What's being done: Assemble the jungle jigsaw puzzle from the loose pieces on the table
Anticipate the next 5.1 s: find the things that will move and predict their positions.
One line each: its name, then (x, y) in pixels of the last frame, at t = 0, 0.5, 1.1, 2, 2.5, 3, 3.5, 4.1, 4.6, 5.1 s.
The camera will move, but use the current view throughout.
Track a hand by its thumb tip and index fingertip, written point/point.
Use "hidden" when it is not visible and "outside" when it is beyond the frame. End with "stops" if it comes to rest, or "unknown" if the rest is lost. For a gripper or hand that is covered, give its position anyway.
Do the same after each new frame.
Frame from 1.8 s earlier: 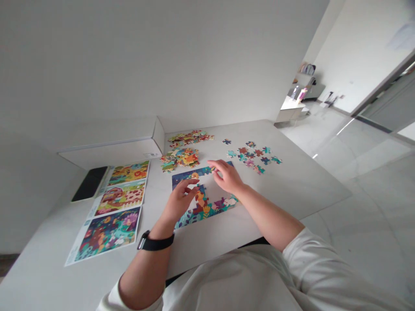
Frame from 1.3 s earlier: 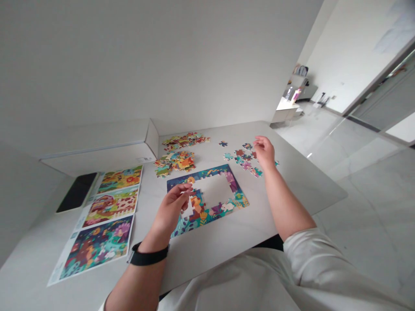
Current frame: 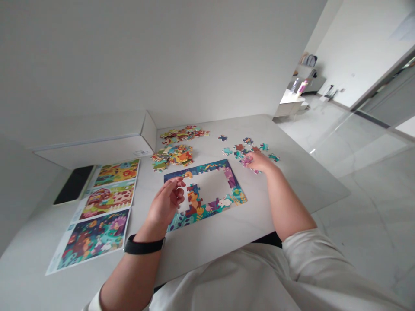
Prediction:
pink flower puzzle piece: (246, 161) (246, 161) (215, 168) (209, 171) (214, 169) (219, 173) stops
left hand: (179, 180)/(181, 180) (178, 181)/(178, 179) (211, 171)/(203, 165) (208, 171)/(200, 169) (210, 174)/(211, 166) (213, 175)/(216, 170) (215, 176)/(218, 174) (215, 178)/(218, 173) (217, 179)/(220, 175) (213, 173)/(216, 166)
right hand: (247, 167)/(244, 159) (247, 166)/(244, 159) (215, 171)/(214, 162) (215, 169)/(215, 163) (219, 165)/(218, 160) (229, 158)/(226, 155) (230, 166)/(222, 167) (230, 169)/(222, 171) (229, 170)/(222, 172) (229, 166)/(223, 167)

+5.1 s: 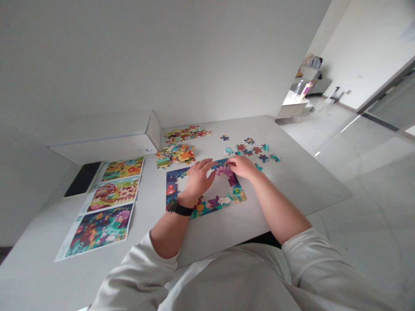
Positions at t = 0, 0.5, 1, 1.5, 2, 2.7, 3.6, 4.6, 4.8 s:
pink and teal puzzle piece: (258, 167) (258, 167) (254, 168) (227, 159) (212, 169) (207, 165) (212, 170) stops
left hand: (214, 171)/(217, 164) (197, 166)/(198, 159) (201, 168)/(202, 160) (204, 168)/(203, 162) (215, 173)/(208, 172) (205, 166)/(200, 164) (212, 171)/(209, 169) (212, 170)/(207, 167) (210, 169)/(206, 167)
right hand: (230, 165)/(224, 166) (256, 166)/(258, 167) (250, 169)/(253, 164) (228, 160)/(228, 158) (216, 167)/(220, 164) (212, 170)/(214, 168) (212, 170)/(214, 173) (215, 166)/(218, 166) (216, 165)/(219, 165)

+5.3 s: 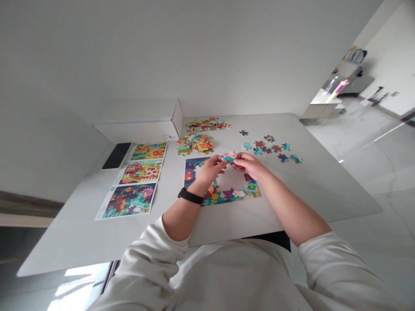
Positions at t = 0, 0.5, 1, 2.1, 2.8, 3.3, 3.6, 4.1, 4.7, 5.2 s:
pink and teal puzzle piece: (230, 157) (230, 159) (233, 162) (238, 173) stops
left hand: (230, 161)/(224, 163) (229, 161)/(223, 160) (229, 170)/(232, 162) (236, 178)/(241, 174) (233, 176)/(235, 173) (234, 178)/(237, 171) (227, 180)/(228, 164) (194, 188)/(194, 168) (195, 182)/(194, 165) (199, 173)/(200, 167)
right hand: (233, 162)/(236, 161) (233, 162)/(235, 162) (235, 162)/(237, 161) (245, 169)/(244, 166) (245, 171)/(244, 166) (243, 171)/(244, 165) (245, 170)/(245, 161) (249, 175)/(245, 162) (248, 172)/(245, 160) (269, 155)/(264, 152)

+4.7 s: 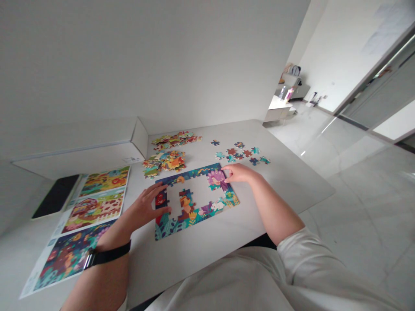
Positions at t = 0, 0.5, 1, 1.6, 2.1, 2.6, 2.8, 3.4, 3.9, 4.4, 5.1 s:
blue and orange puzzle piece: (239, 144) (239, 144) (239, 144) (239, 144) (239, 144) (239, 145) (239, 146) (241, 144) (201, 163) (191, 180) (190, 179)
left hand: (170, 206)/(167, 186) (172, 195)/(173, 188) (172, 196)/(174, 189) (172, 196)/(174, 189) (170, 196)/(173, 189) (164, 195)/(172, 188) (166, 196)/(173, 188) (169, 196)/(175, 187) (172, 176)/(171, 167) (188, 184)/(184, 177) (186, 182)/(180, 178)
right hand: (225, 182)/(221, 170) (241, 162)/(237, 159) (240, 164)/(234, 165) (245, 162)/(237, 159) (237, 156)/(232, 153) (241, 151)/(242, 149) (241, 151)/(243, 146) (238, 143)/(245, 143) (204, 163)/(209, 159) (195, 179)/(201, 175) (197, 186)/(190, 179)

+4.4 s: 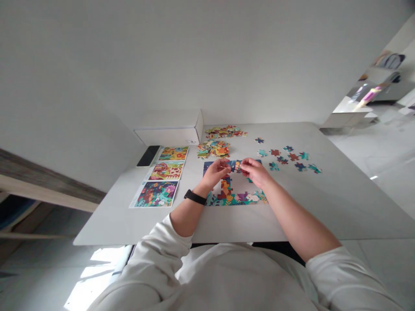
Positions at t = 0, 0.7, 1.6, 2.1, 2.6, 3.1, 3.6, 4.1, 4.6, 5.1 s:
left hand: (232, 168)/(228, 163) (230, 166)/(225, 163) (226, 170)/(227, 165) (228, 175)/(233, 173) (229, 177)/(234, 172) (230, 179)/(235, 173) (230, 178)/(234, 171) (217, 167)/(219, 165) (219, 173)/(221, 172) (220, 173)/(222, 172)
right hand: (239, 166)/(243, 165) (238, 173)/(234, 165) (241, 174)/(236, 169) (239, 174)/(233, 171) (238, 174)/(233, 171) (238, 174)/(234, 171) (238, 174)/(234, 169) (255, 162)/(251, 161) (251, 166)/(248, 167) (245, 169)/(240, 170)

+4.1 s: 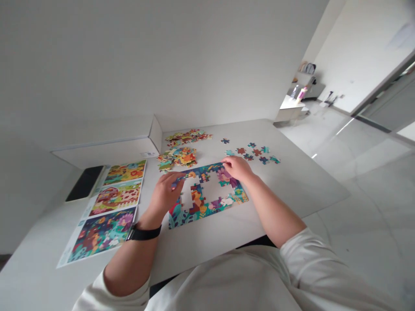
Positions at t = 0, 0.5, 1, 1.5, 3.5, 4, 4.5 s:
dark blue and brown puzzle piece: (248, 157) (248, 157) (248, 157) (248, 157) (250, 159) (218, 165) (201, 178)
left hand: (183, 179)/(185, 177) (187, 185)/(190, 182) (188, 185)/(191, 183) (188, 183)/(190, 178) (170, 179)/(172, 171) (171, 175)/(170, 170) (189, 183)/(187, 177)
right hand: (224, 164)/(220, 164) (220, 169)/(218, 171) (215, 174)/(211, 175) (224, 164)/(220, 164) (251, 161)/(253, 157) (222, 166)/(222, 160) (207, 181)/(206, 175)

